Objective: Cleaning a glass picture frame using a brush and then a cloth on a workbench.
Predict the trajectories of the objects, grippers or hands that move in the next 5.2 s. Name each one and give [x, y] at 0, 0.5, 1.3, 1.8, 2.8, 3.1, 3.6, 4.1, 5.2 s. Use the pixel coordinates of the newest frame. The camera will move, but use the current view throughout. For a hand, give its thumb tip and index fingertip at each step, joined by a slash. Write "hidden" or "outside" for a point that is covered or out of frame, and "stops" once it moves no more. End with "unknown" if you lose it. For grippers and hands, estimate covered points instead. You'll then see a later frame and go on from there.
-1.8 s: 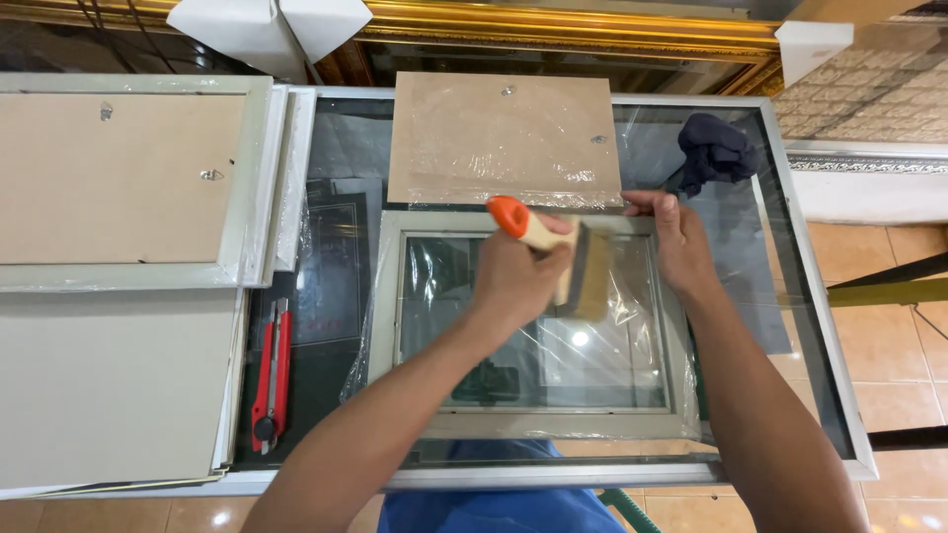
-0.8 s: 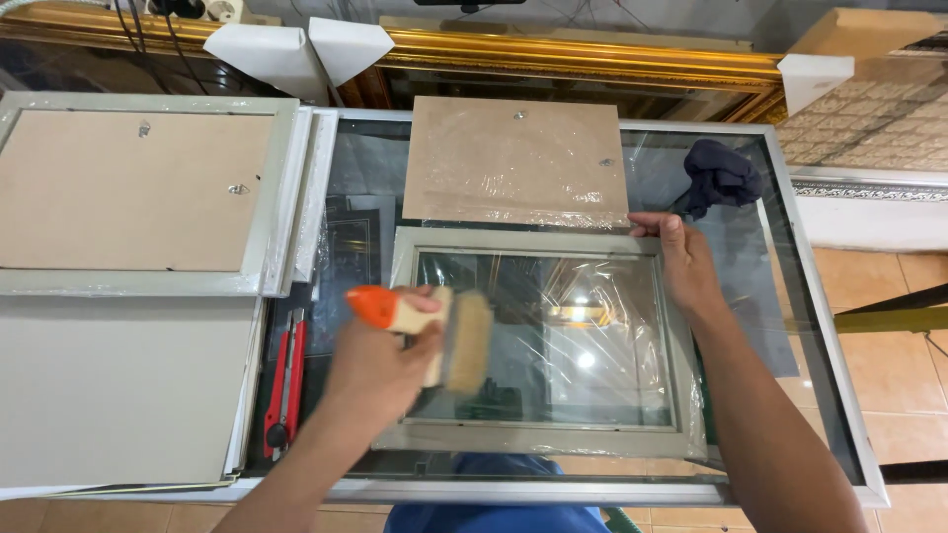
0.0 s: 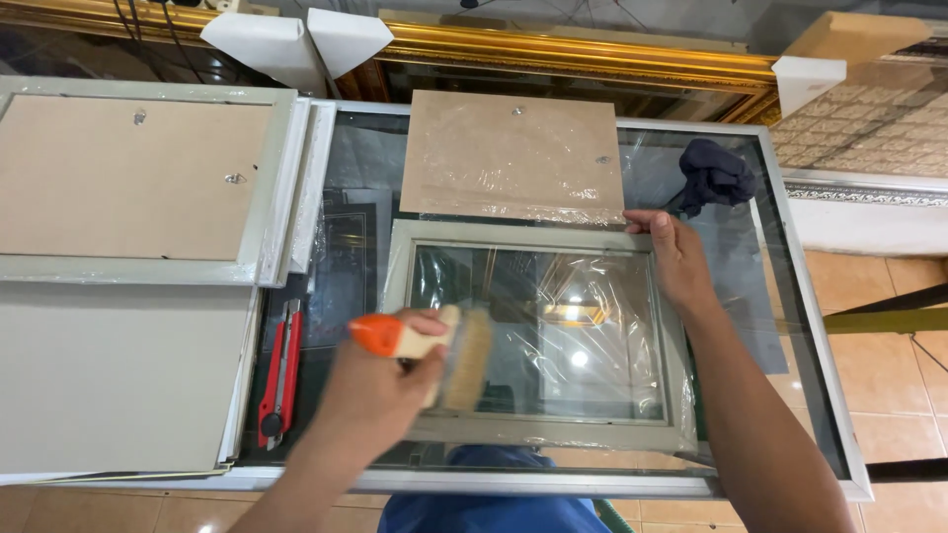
wide paintbrush with orange-tipped handle: [430, 351] [438, 255] [538, 246] [603, 456] [652, 229] [657, 348] [503, 292] [598, 238] [550, 283]
left hand: [438, 360]/[446, 338] [436, 262]/[440, 245] [531, 256]/[525, 258] [585, 488]/[569, 465] [648, 227]/[657, 222] [649, 345]/[673, 346] [513, 280]/[508, 259] [604, 226]/[599, 214] [561, 279]/[560, 263]
right hand: [658, 215]/[628, 219] [652, 216]/[623, 216] [650, 217]/[621, 218] [648, 219]/[625, 220] [705, 197]/[659, 180] [725, 209]/[681, 182] [696, 204]/[662, 187] [697, 203]/[653, 187] [670, 204]/[634, 202]

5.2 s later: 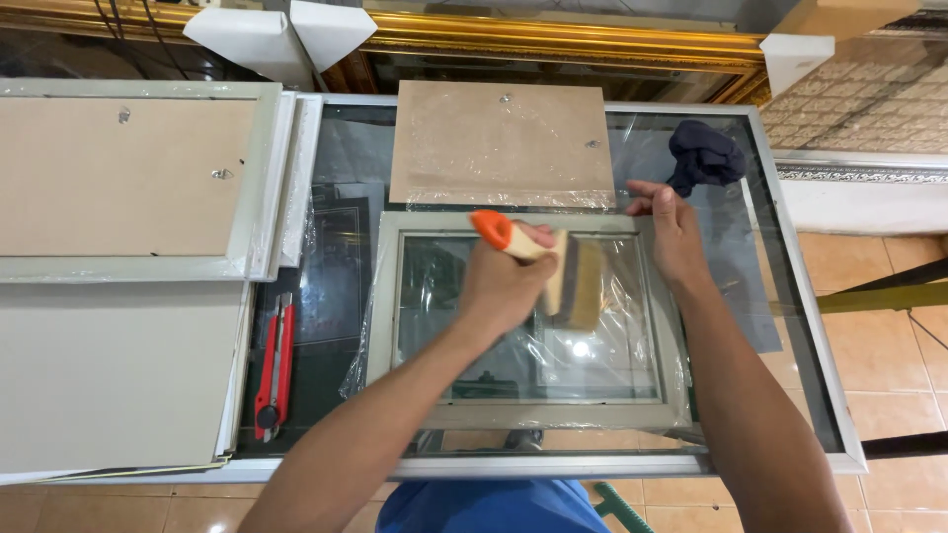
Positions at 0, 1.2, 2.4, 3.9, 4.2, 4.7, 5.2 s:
wide paintbrush with orange-tipped handle: [545, 266] [460, 412] [573, 284] [558, 354] [734, 341] [570, 292] [467, 256]
left hand: [556, 262]/[555, 246] [417, 214]/[411, 210] [417, 211]/[409, 214] [410, 219]/[407, 209] [411, 220]/[410, 212] [398, 218]/[404, 208] [378, 206]/[395, 195]
right hand: [664, 186]/[628, 186] [480, 433]/[443, 422] [569, 298]/[556, 285] [536, 360]/[523, 322] [702, 343]/[707, 301] [556, 299]/[546, 264] [449, 262]/[444, 219]

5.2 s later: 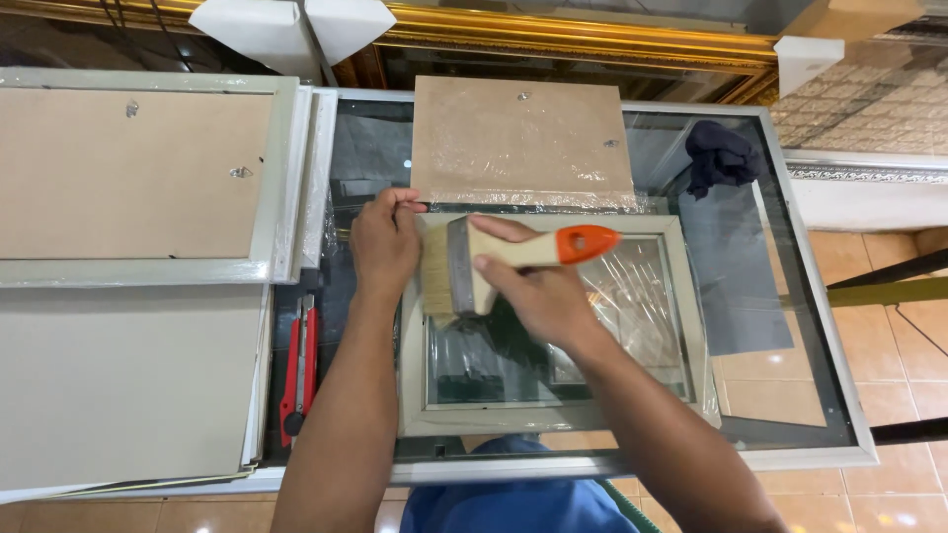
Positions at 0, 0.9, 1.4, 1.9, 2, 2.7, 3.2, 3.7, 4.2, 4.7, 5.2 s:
wide paintbrush with orange-tipped handle: [501, 259] [698, 323] [766, 332] [673, 392] [691, 436] [631, 389] [498, 234] [539, 380] [797, 335] [632, 287] [523, 214]
left hand: [399, 208]/[415, 197] [428, 218]/[421, 210] [428, 220]/[423, 211] [429, 219]/[426, 211] [431, 216]/[426, 209] [430, 214]/[427, 208] [406, 204]/[415, 194] [416, 204]/[413, 194] [426, 209]/[418, 199] [419, 208]/[416, 203] [399, 190]/[410, 201]
right hand: [484, 266]/[475, 222] [679, 340]/[655, 307] [739, 347]/[712, 321] [656, 411]/[614, 386] [677, 463]/[646, 443] [620, 408]/[596, 399] [493, 247]/[473, 221] [537, 388]/[514, 347] [773, 324]/[769, 309] [618, 292]/[618, 262] [505, 208]/[509, 184]

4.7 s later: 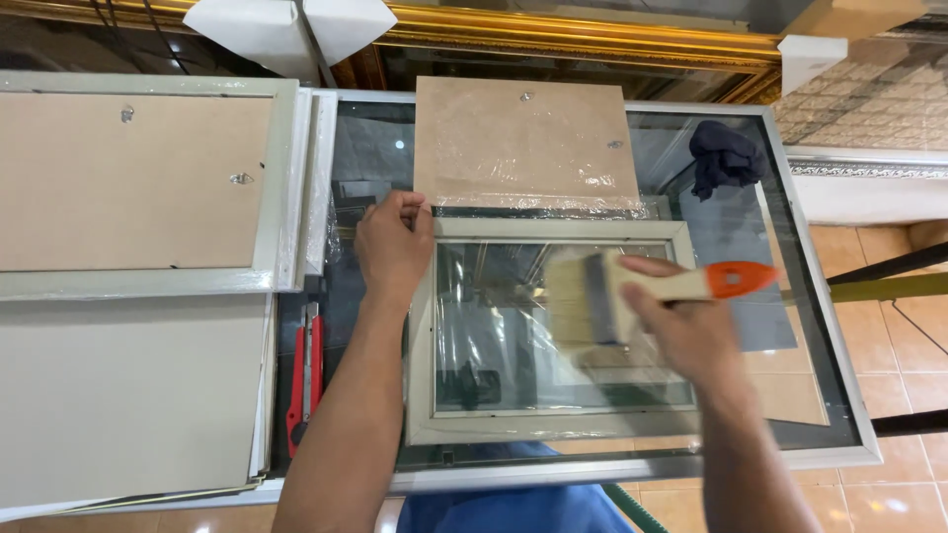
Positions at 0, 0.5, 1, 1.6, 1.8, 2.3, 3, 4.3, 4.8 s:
wide paintbrush with orange-tipped handle: [640, 292] [531, 219] [736, 263] [693, 316] [718, 176] [648, 269] [594, 140] [501, 284] [588, 324]
left hand: [425, 213]/[423, 208] [407, 196]/[417, 206] [499, 218]/[471, 186] [701, 352]/[684, 311] [693, 212]/[702, 180] [643, 293]/[645, 267] [608, 163]/[610, 131] [496, 273]/[522, 270] [615, 335]/[609, 299]
right hand: [626, 296]/[625, 267] [514, 214]/[517, 189] [737, 272]/[736, 242] [812, 204]/[717, 177] [809, 202]/[724, 175] [671, 228]/[659, 217] [658, 237]/[645, 223] [658, 239]/[648, 221] [718, 207]/[683, 190]

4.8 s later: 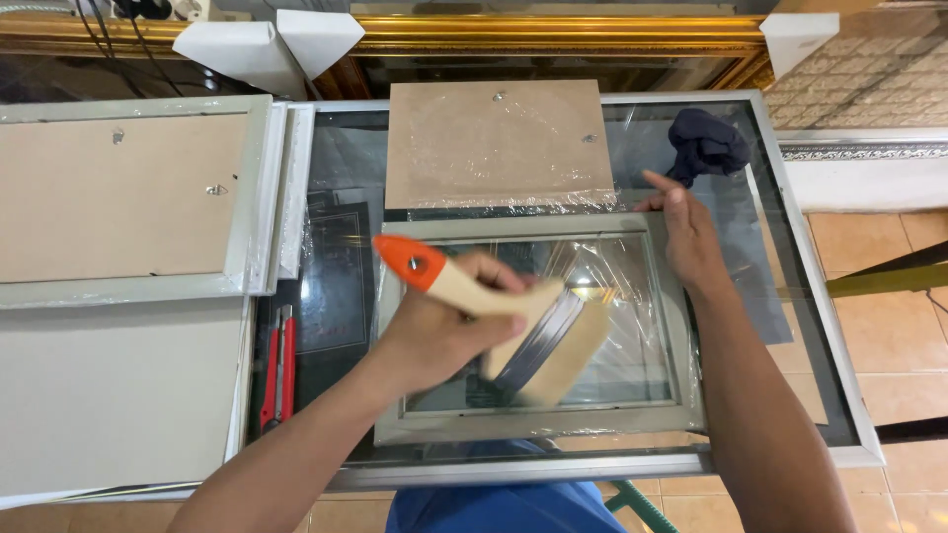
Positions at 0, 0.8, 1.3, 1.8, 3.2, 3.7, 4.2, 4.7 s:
wide paintbrush with orange-tipped handle: [504, 315] [389, 237] [589, 260] [416, 307] [431, 349] [423, 239] [506, 279] [659, 238]
left hand: [528, 325]/[528, 290] [400, 243]/[407, 216] [609, 261]/[602, 238] [428, 316]/[430, 288] [450, 370]/[445, 332] [388, 350]/[383, 313] [384, 252]/[386, 226] [384, 238]/[390, 225]
right hand: [675, 192]/[645, 176] [648, 195]/[626, 202] [691, 183]/[639, 183] [644, 195]/[627, 197] [496, 386]/[463, 270] [446, 253]/[424, 234] [496, 309]/[478, 238] [650, 258]/[641, 221]

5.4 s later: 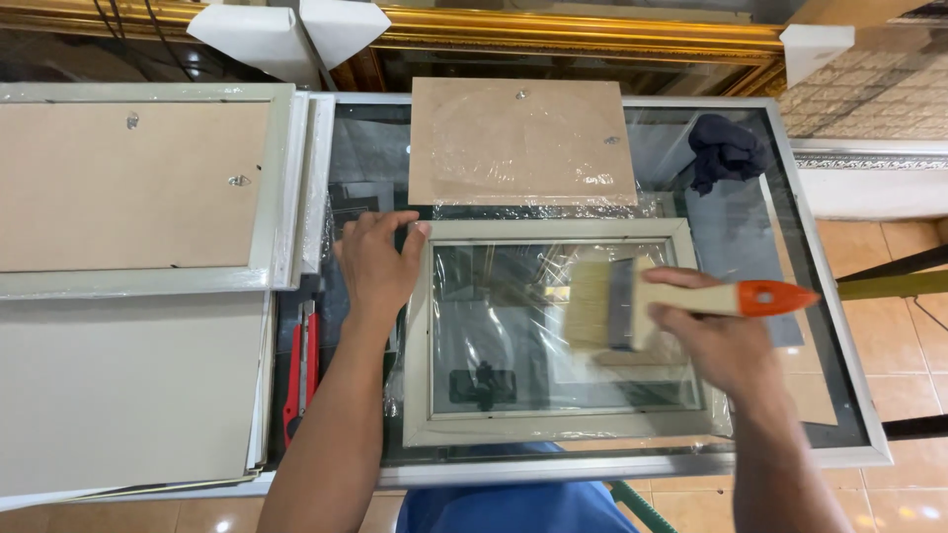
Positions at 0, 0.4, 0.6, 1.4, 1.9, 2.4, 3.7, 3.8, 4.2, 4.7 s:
wide paintbrush with orange-tipped handle: [667, 302] [608, 316] [513, 380] [508, 202] [573, 225] [633, 387] [780, 288] stops
dark navy cloth: [726, 151] [726, 151] [726, 151] [726, 151] [726, 151] [726, 151] [726, 151] [726, 151] [657, 169] [564, 310]
left hand: [423, 228]/[415, 221] [423, 228]/[414, 219] [423, 228]/[414, 219] [424, 226]/[418, 218] [426, 229]/[419, 221] [424, 226]/[420, 219] [422, 227]/[412, 218] [421, 226]/[411, 219] [423, 215]/[403, 196] [561, 307]/[578, 275]
right hand: [654, 316]/[646, 280] [593, 339]/[585, 299] [504, 394]/[484, 362] [519, 216]/[486, 196] [569, 238]/[537, 221] [645, 402]/[600, 393] [776, 237]/[791, 232] [746, 186]/[765, 140] [669, 181]/[662, 146] [581, 294]/[561, 281]

